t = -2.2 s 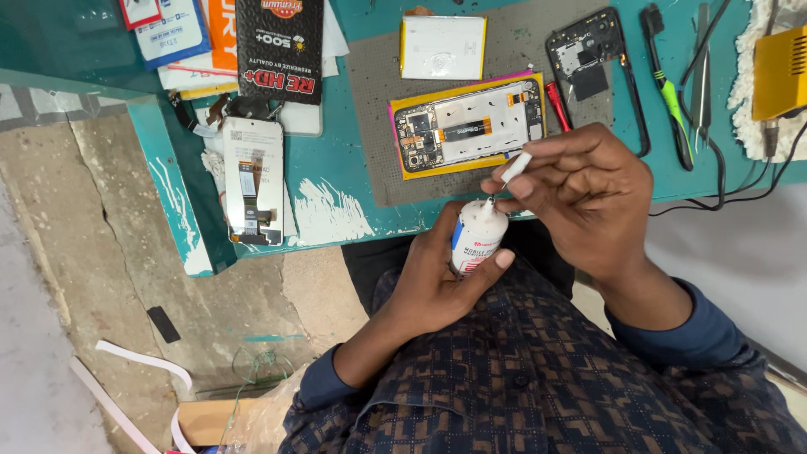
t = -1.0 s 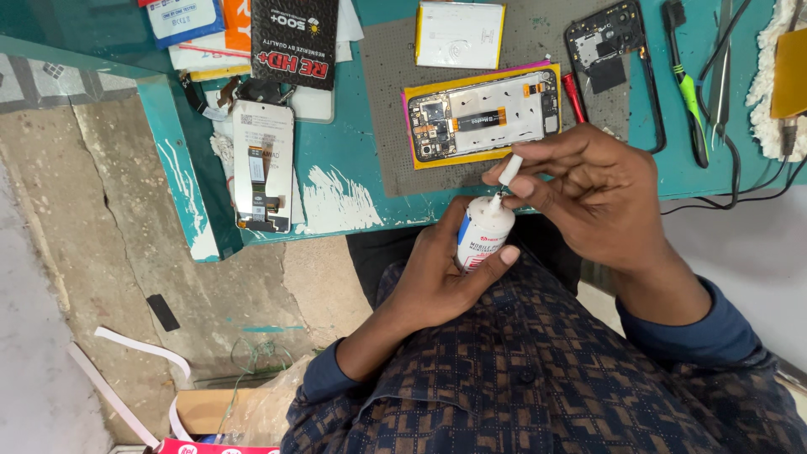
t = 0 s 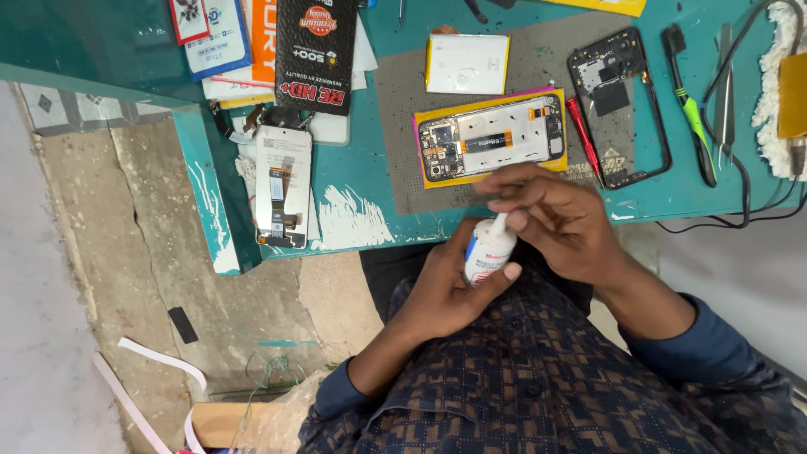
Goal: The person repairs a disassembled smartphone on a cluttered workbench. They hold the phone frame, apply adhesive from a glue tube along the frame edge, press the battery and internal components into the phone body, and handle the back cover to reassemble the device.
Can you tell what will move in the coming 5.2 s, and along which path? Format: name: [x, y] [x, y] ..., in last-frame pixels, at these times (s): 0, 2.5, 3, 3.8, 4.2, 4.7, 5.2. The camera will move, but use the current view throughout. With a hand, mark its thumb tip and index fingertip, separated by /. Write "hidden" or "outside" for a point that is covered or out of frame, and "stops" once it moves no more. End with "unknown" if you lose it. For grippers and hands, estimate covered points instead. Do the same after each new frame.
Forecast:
red and white glue tube: [488, 252] [357, 115] stops
small white glue cap: [499, 223] [384, 39] [384, 39] hidden hidden hidden hidden
white phone battery with yellow edges: [467, 63] [478, 42] [492, 150] [517, 172] [537, 137] [532, 134] [527, 134]
left hand: [516, 269]/[502, 226] [419, 115]/[398, 80] [466, 161]/[460, 143] [467, 201]/[458, 122] [449, 190]/[446, 159] [445, 187]/[454, 149] [452, 183]/[452, 149]
right hand: [506, 219]/[498, 207] [482, 34]/[496, 13] [527, 162]/[527, 145] [535, 210]/[527, 169] [560, 175]/[544, 141] [560, 172]/[541, 140] [563, 168]/[534, 145]

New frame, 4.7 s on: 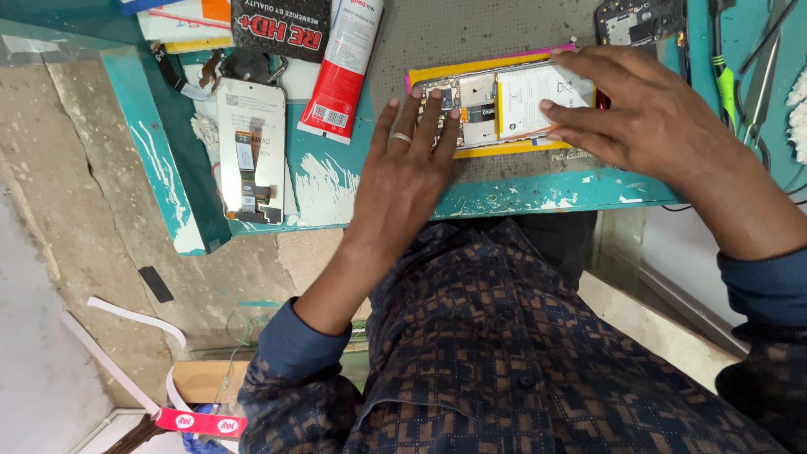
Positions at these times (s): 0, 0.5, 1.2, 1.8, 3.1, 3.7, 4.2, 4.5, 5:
white phone battery with yellow edges: [545, 101] [539, 103] [522, 106] [516, 109] [509, 100] [520, 97] [501, 111] stops
open smartphone body: [502, 106] [499, 104] [494, 105] [495, 105] [495, 105] [499, 105] [485, 106] stops
left hand: [438, 155]/[451, 112] [446, 150]/[448, 112] [452, 154]/[455, 114] [452, 152]/[453, 113] [447, 149]/[448, 106] [538, 210]/[511, 137] [566, 223]/[515, 136] stops
right hand: [567, 143]/[550, 106] [570, 139]/[542, 111] [549, 144]/[525, 116] [535, 143]/[514, 118] [519, 160]/[506, 125] [548, 121]/[530, 106] [492, 112]/[483, 95] [504, 116]/[473, 92] [505, 117]/[478, 93]

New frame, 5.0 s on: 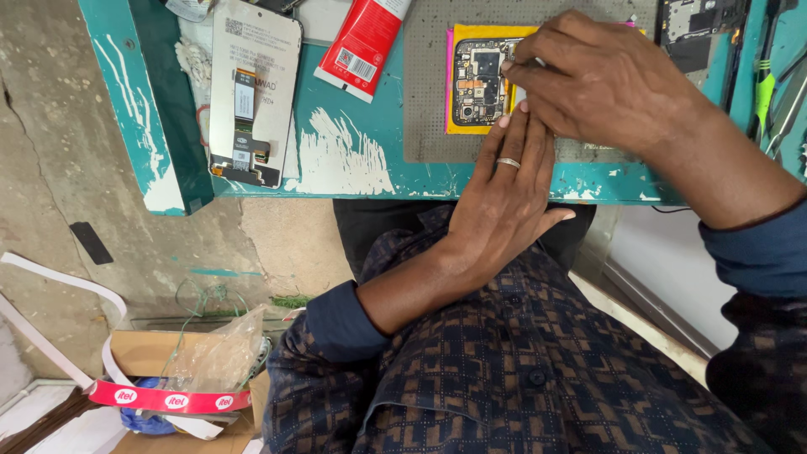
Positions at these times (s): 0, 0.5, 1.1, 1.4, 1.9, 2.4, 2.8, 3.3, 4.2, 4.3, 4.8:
white phone battery with yellow edges: [525, 88] [528, 86] [532, 83] [531, 81] [530, 78] [528, 80] [541, 80] [557, 80] [557, 78] stops
open smartphone body: [517, 81] [512, 82] [526, 81] [526, 80] [524, 80] [518, 81] [508, 80] [540, 81] stops
left hand: [572, 219]/[540, 122] [570, 221]/[539, 126] [524, 183]/[481, 87] [507, 191]/[479, 84] [512, 191]/[482, 92] [515, 192]/[484, 89] [509, 187]/[483, 79] [493, 183]/[489, 74] [502, 204]/[487, 76] [499, 203]/[490, 69] [484, 207]/[497, 73]
right hand: [534, 97]/[512, 66] [542, 93]/[512, 68] [535, 91]/[519, 71] [531, 97]/[511, 71] [533, 98]/[512, 69] [541, 106]/[520, 66] [557, 103]/[534, 76] [583, 130]/[563, 103] [538, 129]/[526, 88] [535, 128]/[522, 87] [530, 125]/[517, 80]

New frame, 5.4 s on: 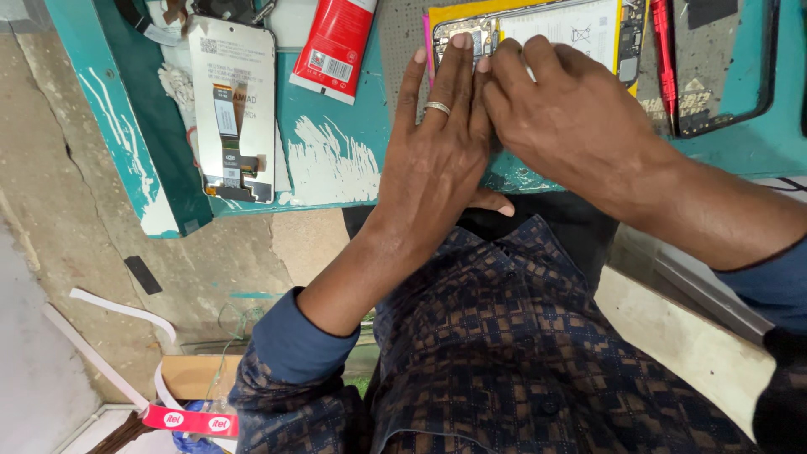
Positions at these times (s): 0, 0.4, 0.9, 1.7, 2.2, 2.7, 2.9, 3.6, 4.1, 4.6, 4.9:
white phone battery with yellow edges: [557, 38] [560, 33] [559, 18] [564, 28] [562, 26] [570, 22] [573, 21] [546, 45] [551, 45] [565, 45] [536, 52]
open smartphone body: [536, 44] [536, 46] [497, 55] [516, 49] [506, 51] [486, 52] [491, 50] [528, 55] [530, 53] [537, 50] [526, 56]
left hand: [497, 214]/[475, 63] [501, 221]/[466, 68] [494, 223]/[468, 77] [484, 222]/[473, 77] [480, 218]/[475, 73] [484, 217]/[475, 88] [479, 219]/[472, 85] [485, 219]/[477, 60] [483, 206]/[484, 61] [496, 212]/[481, 58] [491, 209]/[485, 58]
right hand: [519, 102]/[508, 64] [528, 100]/[502, 49] [518, 79]/[522, 59] [525, 98]/[514, 73] [529, 86]/[503, 55] [523, 83]/[497, 59] [526, 85]/[510, 63] [552, 102]/[525, 68] [529, 118]/[504, 62] [522, 95]/[496, 53] [547, 84]/[532, 39]

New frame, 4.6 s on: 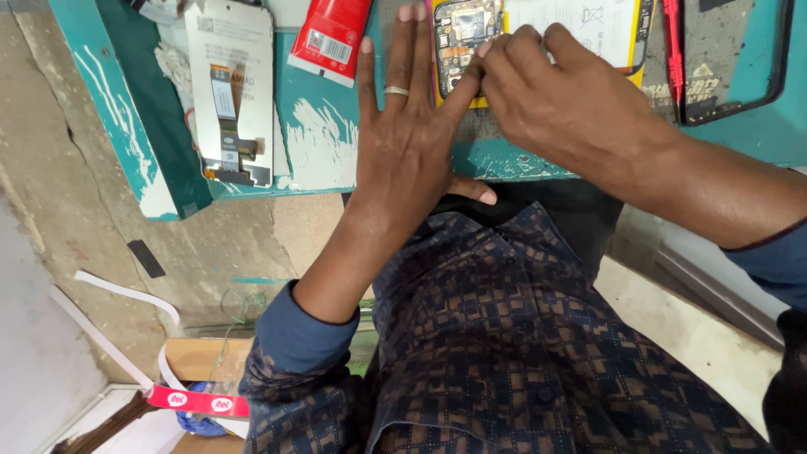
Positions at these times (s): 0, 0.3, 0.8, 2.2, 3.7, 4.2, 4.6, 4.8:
white phone battery with yellow edges: [569, 28] [539, 35] [549, 37] [548, 45] [556, 33] [546, 37] [554, 36] [554, 37]
open smartphone body: [540, 33] [529, 39] [535, 43] [527, 50] [535, 36] [523, 43] [532, 44] [531, 45]
left hand: [494, 198]/[482, 41] [490, 195]/[486, 40] [487, 202]/[483, 47] [607, 185]/[599, 28] [476, 113]/[392, 4] [592, 182]/[563, 59] [597, 191]/[566, 64] [589, 193]/[566, 66]
right hand: [523, 80]/[497, 36] [549, 68]/[534, 21] [567, 110]/[556, 48] [646, 44]/[637, 17] [587, 86]/outside [653, 66]/[648, 7] [657, 57]/[653, 1] [661, 46]/outside

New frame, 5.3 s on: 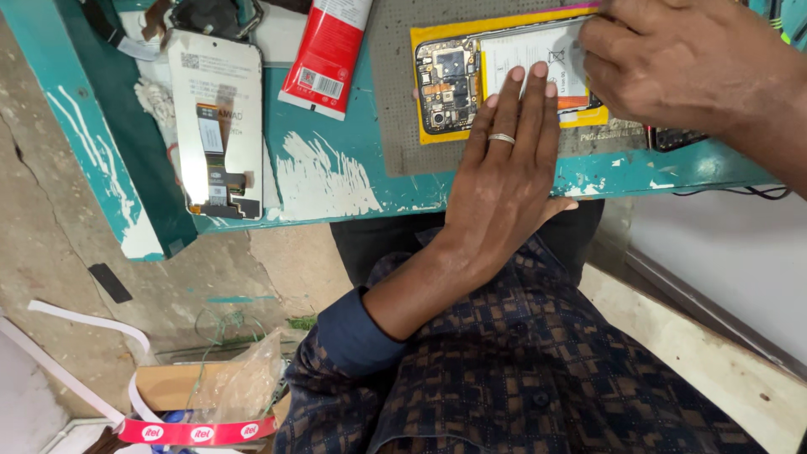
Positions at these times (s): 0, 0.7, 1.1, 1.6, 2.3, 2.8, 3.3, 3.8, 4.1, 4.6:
white phone battery with yellow edges: [533, 67] [537, 58] [537, 55] [534, 46] [533, 61] [531, 63] [529, 62] [530, 61] [531, 58] [534, 43]
open smartphone body: [512, 74] [516, 66] [516, 63] [489, 61] [512, 69] [512, 70] [510, 68] [511, 68] [513, 65] [493, 55]
left hand: [563, 211]/[546, 91] [501, 187]/[446, 103] [496, 181]/[445, 103] [490, 182]/[442, 97] [491, 197]/[460, 84] [486, 191]/[450, 70] [470, 204]/[458, 75] [471, 205]/[455, 78] [472, 208]/[462, 75] [475, 215]/[453, 82]
right hand: [623, 77]/[612, 57] [507, 125]/[480, 76] [503, 118]/[494, 92] [504, 124]/[486, 85] [509, 133]/[493, 82] [508, 135]/[495, 81] [492, 141]/[486, 75] [496, 140]/[483, 76] [502, 122]/[488, 85] [497, 103]/[481, 77]

